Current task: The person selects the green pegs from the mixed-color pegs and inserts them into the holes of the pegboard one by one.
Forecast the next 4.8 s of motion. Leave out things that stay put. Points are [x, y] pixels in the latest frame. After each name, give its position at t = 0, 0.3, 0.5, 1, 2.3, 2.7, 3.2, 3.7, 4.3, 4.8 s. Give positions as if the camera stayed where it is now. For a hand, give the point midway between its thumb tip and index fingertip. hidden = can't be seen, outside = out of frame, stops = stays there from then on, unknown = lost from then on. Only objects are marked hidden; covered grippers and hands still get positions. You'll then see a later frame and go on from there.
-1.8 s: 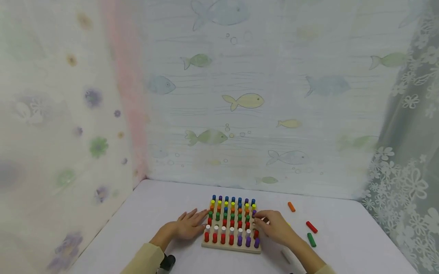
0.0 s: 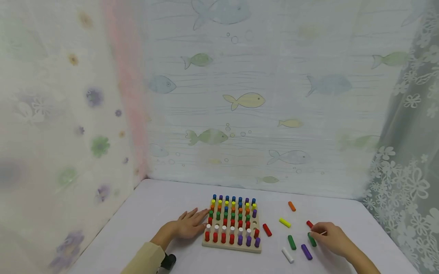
green cylindrical peg: [312, 240] [312, 240] [311, 240] [304, 239] [268, 218] [260, 218] [257, 220] stops
right hand: [306, 233] [306, 234] [304, 235] [297, 231] [267, 213] [260, 214] [256, 215] [254, 217] [252, 218] [265, 216]

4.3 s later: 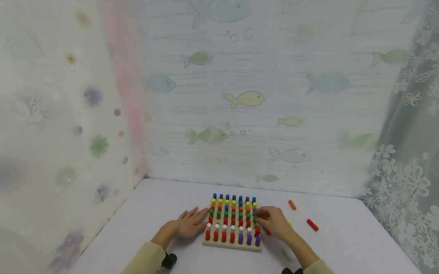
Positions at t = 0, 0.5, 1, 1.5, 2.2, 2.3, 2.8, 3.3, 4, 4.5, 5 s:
green cylindrical peg: [293, 241] [293, 241] [293, 241] [293, 241] [293, 241] [293, 241] [292, 241] [287, 240] [273, 223] [258, 222] [257, 225]
right hand: [253, 217] [266, 215] [282, 218] [289, 223] [288, 231] [287, 232] [284, 237] [280, 233] [272, 218] [258, 217] [257, 220]

